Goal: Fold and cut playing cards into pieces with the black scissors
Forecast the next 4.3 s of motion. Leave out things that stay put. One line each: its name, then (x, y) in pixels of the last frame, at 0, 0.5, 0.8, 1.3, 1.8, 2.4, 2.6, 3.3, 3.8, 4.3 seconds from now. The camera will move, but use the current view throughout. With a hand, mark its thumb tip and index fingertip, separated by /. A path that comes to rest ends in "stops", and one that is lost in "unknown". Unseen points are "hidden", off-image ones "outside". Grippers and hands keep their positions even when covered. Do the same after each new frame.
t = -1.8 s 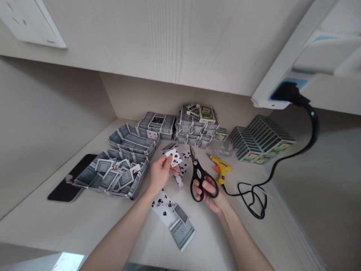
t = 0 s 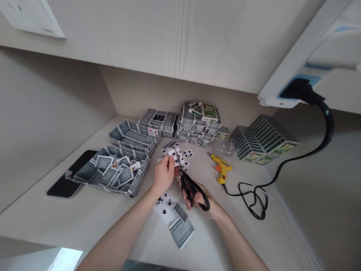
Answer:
right hand: (200, 196)/(182, 184) (200, 197)/(181, 184) (199, 196)/(182, 184) (199, 196)/(181, 184) (199, 194)/(180, 186) (194, 191)/(180, 188) (193, 192)/(181, 188) (189, 191)/(180, 188) (187, 191)/(184, 193) (184, 191)/(179, 189)

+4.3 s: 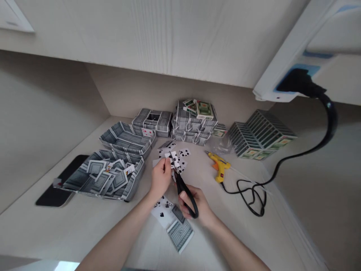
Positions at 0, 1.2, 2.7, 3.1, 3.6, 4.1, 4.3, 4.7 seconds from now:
black scissors: (182, 186) (198, 167) (196, 167) (197, 164) stops
spade playing card piece: (171, 157) (172, 160) (185, 166) (193, 168) (196, 177) (195, 176) (196, 175) (196, 173)
left hand: (170, 160)/(169, 171) (175, 162)/(172, 170) (184, 174)/(185, 160) (189, 178)/(188, 160) (192, 185)/(199, 173) (193, 186)/(195, 185) (194, 186)/(193, 179) (195, 183)/(193, 175)
right hand: (180, 193)/(176, 191) (196, 174)/(198, 166) (200, 177)/(200, 168) (202, 169)/(193, 172) (201, 173)/(194, 172) (198, 177)/(195, 174) (197, 177)/(195, 171) (199, 175)/(197, 170)

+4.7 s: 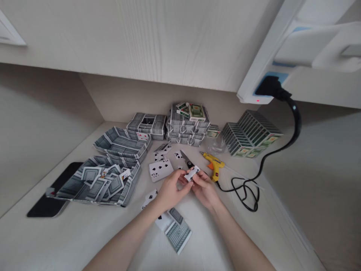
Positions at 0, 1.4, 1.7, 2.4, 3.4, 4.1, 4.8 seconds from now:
spade playing card piece: (192, 174) (186, 174) (185, 174) (186, 176) (183, 177) (185, 179) (186, 181)
left hand: (191, 184)/(189, 176) (187, 176)/(184, 175) (186, 174)/(186, 178) (184, 173)/(186, 178) (185, 173)/(181, 181) (188, 176)/(180, 184) (185, 176)/(180, 186)
right hand: (194, 175)/(192, 171) (192, 177)/(190, 174) (192, 176)/(191, 174) (190, 177)/(188, 177) (185, 181)/(183, 188) (183, 183)/(185, 194) (185, 182)/(185, 191)

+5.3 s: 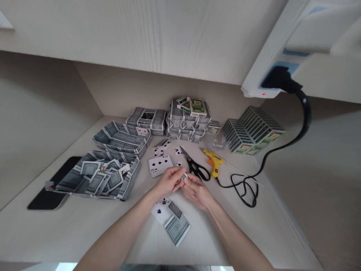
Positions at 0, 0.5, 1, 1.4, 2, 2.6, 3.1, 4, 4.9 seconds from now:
spade playing card piece: (184, 176) (184, 176) (185, 177) (185, 178) (183, 172) (197, 162) (191, 165) (164, 157) (170, 162)
left hand: (186, 169)/(182, 181) (186, 170)/(180, 181) (184, 174)/(180, 181) (184, 168)/(178, 178) (180, 165)/(185, 166) (176, 163)/(179, 162) (173, 158)/(185, 159) (163, 156)/(163, 157) (169, 159)/(168, 160)
right hand: (185, 178)/(184, 185) (184, 180)/(182, 186) (182, 179)/(183, 184) (189, 172)/(182, 182) (190, 173)/(184, 176) (199, 166)/(195, 171) (195, 168)/(189, 169) (212, 162)/(193, 156) (255, 218)/(240, 208)

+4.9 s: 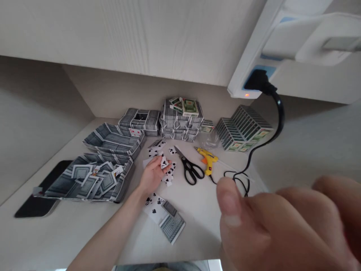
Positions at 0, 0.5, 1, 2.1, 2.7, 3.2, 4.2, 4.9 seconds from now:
black scissors: (188, 166) (188, 166) (188, 166) (184, 168) (190, 161) (187, 163) (197, 160) (183, 171)
spade playing card piece: (164, 162) (164, 162) (169, 159) (168, 161) (164, 156) (164, 156) (154, 154) (159, 159)
left hand: (163, 159)/(162, 160) (163, 159)/(161, 160) (166, 160)/(164, 162) (167, 162)/(165, 168) (164, 159)/(162, 163) (166, 160)/(163, 162) (158, 156)/(152, 147) (158, 157)/(156, 169)

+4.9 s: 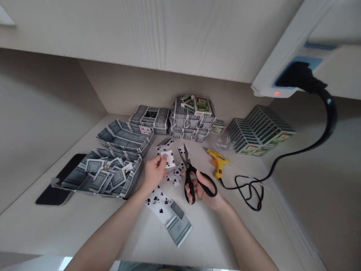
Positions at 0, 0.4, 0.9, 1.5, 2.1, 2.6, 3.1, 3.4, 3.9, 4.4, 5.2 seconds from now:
black scissors: (192, 173) (186, 182) (185, 182) (185, 181) (185, 182) (185, 182) (185, 182) (184, 183) (184, 183) (184, 184) (200, 167)
left hand: (167, 157)/(164, 169) (163, 155)/(164, 164) (170, 160)/(171, 169) (170, 161)/(171, 169) (171, 160)/(171, 169) (171, 161)/(171, 169) (171, 160)/(171, 172) (170, 160)/(170, 171) stops
right hand: (198, 171)/(184, 173) (190, 181)/(176, 183) (186, 184)/(176, 182) (186, 186)/(176, 183) (187, 186)/(175, 183) (187, 187)/(176, 184) (186, 188)/(177, 188) (184, 189)/(175, 183) (183, 189)/(176, 184) (181, 190)/(175, 185) (195, 171)/(199, 164)

